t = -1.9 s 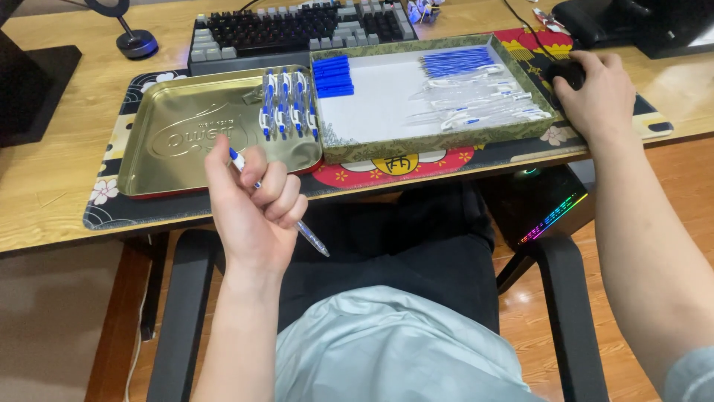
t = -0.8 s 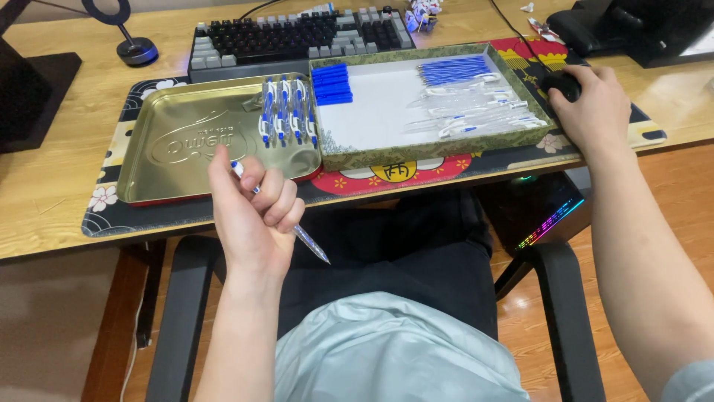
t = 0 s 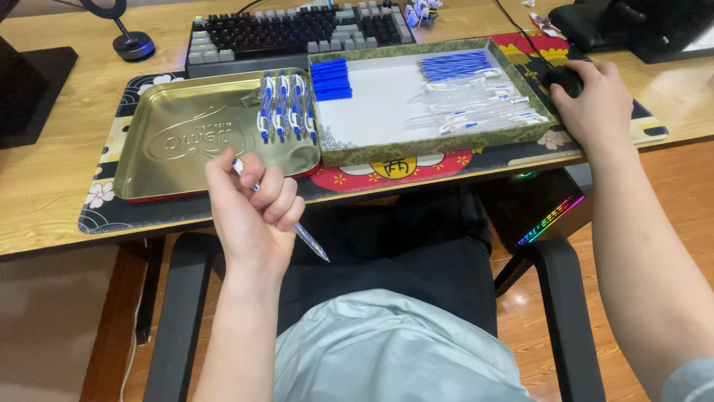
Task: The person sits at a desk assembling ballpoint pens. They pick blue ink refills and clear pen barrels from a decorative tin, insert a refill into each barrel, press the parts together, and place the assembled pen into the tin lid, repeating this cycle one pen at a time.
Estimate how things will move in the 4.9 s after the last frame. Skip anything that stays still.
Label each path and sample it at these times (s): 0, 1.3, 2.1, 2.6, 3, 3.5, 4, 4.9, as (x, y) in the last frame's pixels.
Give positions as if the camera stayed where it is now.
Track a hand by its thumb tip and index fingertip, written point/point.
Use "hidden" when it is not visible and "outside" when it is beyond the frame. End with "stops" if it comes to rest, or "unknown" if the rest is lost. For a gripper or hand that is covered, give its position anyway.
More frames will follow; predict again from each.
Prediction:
blue and white ballpoint pen: (281, 210) (280, 211) (138, 97) (229, 111) (238, 111) (254, 111) (253, 111) (258, 103)
black wired computer mouse: (570, 88) (570, 88) (566, 89) (568, 91) (571, 90) (571, 91) (570, 91) (553, 93)
left hand: (237, 151)/(247, 189) (217, 142)/(244, 192) (87, 63)/(124, 50) (231, 96)/(239, 111) (247, 90)/(239, 95) (246, 86)/(249, 88) (240, 76)/(244, 87) (252, 94)/(250, 112)
right hand: (554, 86)/(567, 64) (555, 85)/(566, 64) (555, 86)/(569, 63) (555, 87)/(568, 65) (556, 87)/(569, 66) (556, 86)/(568, 66) (556, 87)/(569, 66) (582, 58)/(577, 62)

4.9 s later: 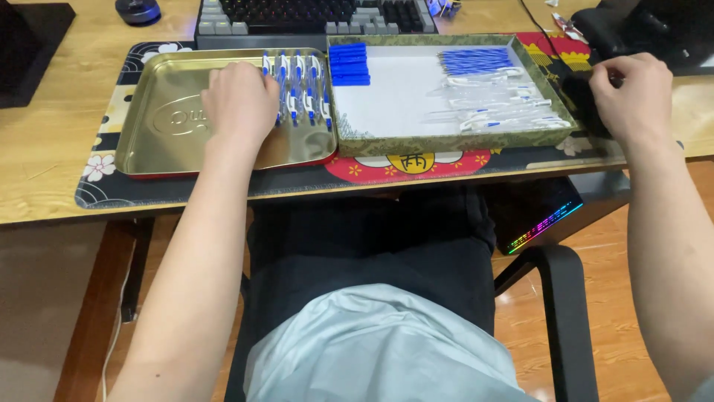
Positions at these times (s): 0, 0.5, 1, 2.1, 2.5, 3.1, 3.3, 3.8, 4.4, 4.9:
clear pen barrel with white clip: hidden hidden (494, 116) (237, 171) (266, 184) (277, 179) (282, 180) (284, 169) stops
left hand: (263, 77)/(260, 95) (268, 76)/(261, 102) (268, 80)/(263, 106) (213, 88)/(258, 117) (285, 116)/(310, 142) (302, 126)/(322, 152) (310, 129)/(328, 159) stops
right hand: (601, 68)/(595, 72) (537, 75)/(536, 81) (493, 117)/(488, 115) (353, 131)/(348, 128) (347, 129)/(348, 135) (346, 123)/(344, 128) (338, 122)/(341, 130) (336, 126)/(338, 123) (335, 121)/(333, 115) (333, 117)/(336, 112)

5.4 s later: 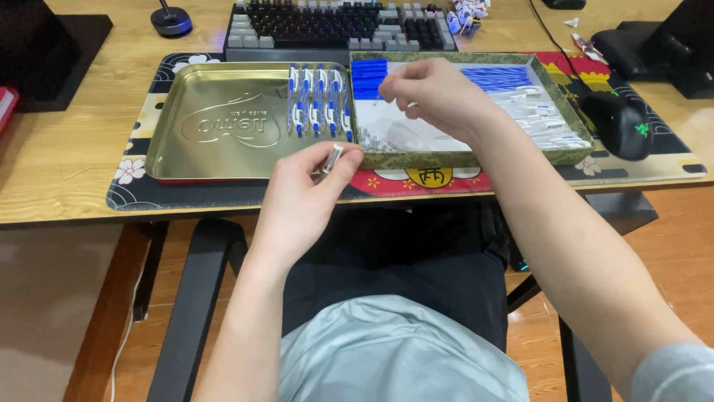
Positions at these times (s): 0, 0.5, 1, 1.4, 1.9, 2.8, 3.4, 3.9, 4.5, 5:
clear pen barrel with white clip: (324, 173) (333, 175) (333, 173) (328, 168) (323, 171) (314, 171) (327, 171) (340, 174) (336, 173) (320, 171)
thin blue ink refill: hidden hidden hidden hidden (490, 76) (444, 72) (414, 117) (383, 147) hidden hidden
small metal spring: (379, 96) (358, 144) (357, 147) hidden hidden hidden hidden hidden hidden hidden
left hand: (356, 154)/(364, 155) (367, 152)/(368, 143) (365, 154)/(364, 140) (357, 148)/(367, 143) (358, 151)/(365, 144) (343, 147)/(345, 149) (356, 149)/(359, 151) (376, 157)/(375, 151) (367, 155)/(366, 154) (349, 153)/(352, 153)
right hand: (383, 89)/(387, 103) (364, 136)/(355, 131) (365, 144)/(358, 138) (483, 63)/(494, 80) (494, 70)/(492, 80) (437, 81)/(427, 79) (413, 111)/(409, 119) (402, 119)/(371, 109) (438, 85)/(432, 90) (383, 106)/(380, 103)

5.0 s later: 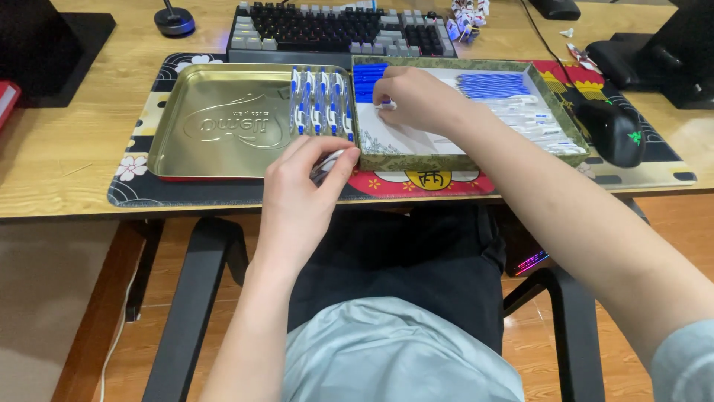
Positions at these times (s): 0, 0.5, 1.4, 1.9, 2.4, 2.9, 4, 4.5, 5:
clear pen barrel with white clip: (322, 171) (316, 170) (315, 167) (325, 173) (322, 174) (311, 172) (302, 199) (266, 190) (235, 179)
blue plastic pen plunger: hidden (374, 97) (378, 109) (383, 122) (367, 124) (340, 125) (263, 144) (221, 140) (184, 133)
black wired computer mouse: (611, 133) (611, 133) (611, 133) (611, 133) (611, 133) (611, 133) (595, 123) stops
left hand: (352, 154)/(354, 154) (346, 151)/(348, 151) (347, 142)/(354, 134) (362, 151)/(365, 141) (354, 147)/(358, 142) (343, 136)/(346, 137) (245, 122)/(271, 175) (211, 127)/(232, 165) (168, 116)/(203, 160)
right hand: (383, 111)/(380, 108) (391, 111)/(381, 93) (371, 122)/(348, 119) (362, 132)/(368, 135) (372, 116)/(374, 114) (446, 108)/(426, 69) (582, 120)/(592, 102) stops

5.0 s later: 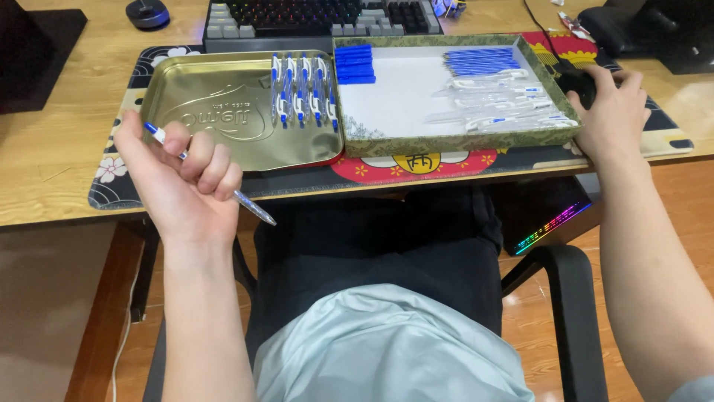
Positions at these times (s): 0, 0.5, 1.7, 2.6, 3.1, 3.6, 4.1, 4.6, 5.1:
clear pen barrel with white clip: (210, 174) (161, 109) (247, 107) (272, 93) (272, 94) (272, 92) (264, 95) stops
clear pen barrel with white clip: hidden hidden hidden (506, 126) (507, 127) (506, 125) (400, 121) (279, 160) (308, 164)
blue plastic pen plunger: (151, 128) (79, 99) hidden hidden hidden hidden hidden hidden hidden
left hand: (131, 112)/(173, 156) (105, 98)/(123, 86) (246, 127)/(240, 112) (262, 101)/(268, 97) (257, 98)/(266, 91) (260, 94)/(272, 118) (399, 117)/(403, 111) (274, 112)/(295, 126) (310, 128)/(325, 125)
right hand: (573, 93)/(586, 70) (567, 98)/(575, 70) (569, 97)/(575, 73) (518, 107)/(515, 109) (515, 124)/(508, 122) (515, 122)/(507, 122) (394, 115)/(391, 116) (361, 132)/(357, 136) (362, 119)/(359, 130)

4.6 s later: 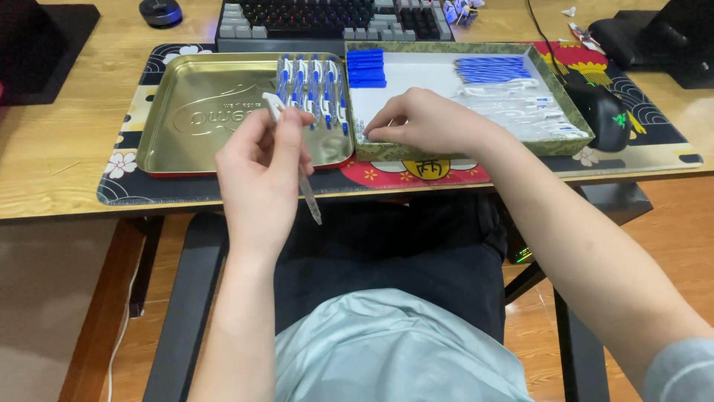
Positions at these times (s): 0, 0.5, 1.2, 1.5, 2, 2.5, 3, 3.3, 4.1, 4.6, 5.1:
clear pen barrel with white clip: (293, 160) (321, 165) (334, 159) (328, 160) (316, 165) (312, 164) (299, 155) (305, 156) (318, 154) (311, 154) (318, 156)
thin blue ink refill: hidden hidden hidden hidden hidden (488, 69) (454, 50) (393, 108) (361, 115) hidden hidden
small metal spring: (366, 135) (370, 123) (351, 132) (355, 128) hidden hidden hidden hidden hidden hidden hidden
left hand: (291, 112)/(311, 127) (326, 129)/(340, 126) (359, 140)/(364, 135) (355, 137)/(361, 137) (352, 139)/(363, 136) (346, 138)/(357, 135) (318, 136)/(326, 127) (330, 136)/(335, 132) (345, 138)/(343, 128) (337, 135)/(338, 125) (342, 138)/(345, 129)
right hand: (373, 135)/(368, 139) (375, 122)/(371, 132) (361, 122)/(343, 122) (364, 128)/(341, 115) (483, 47)/(479, 64) (496, 68)/(499, 71) (446, 53)/(442, 60) (395, 107)/(391, 112) (355, 116)/(335, 105) (369, 97)/(369, 83) (382, 91)/(379, 84)

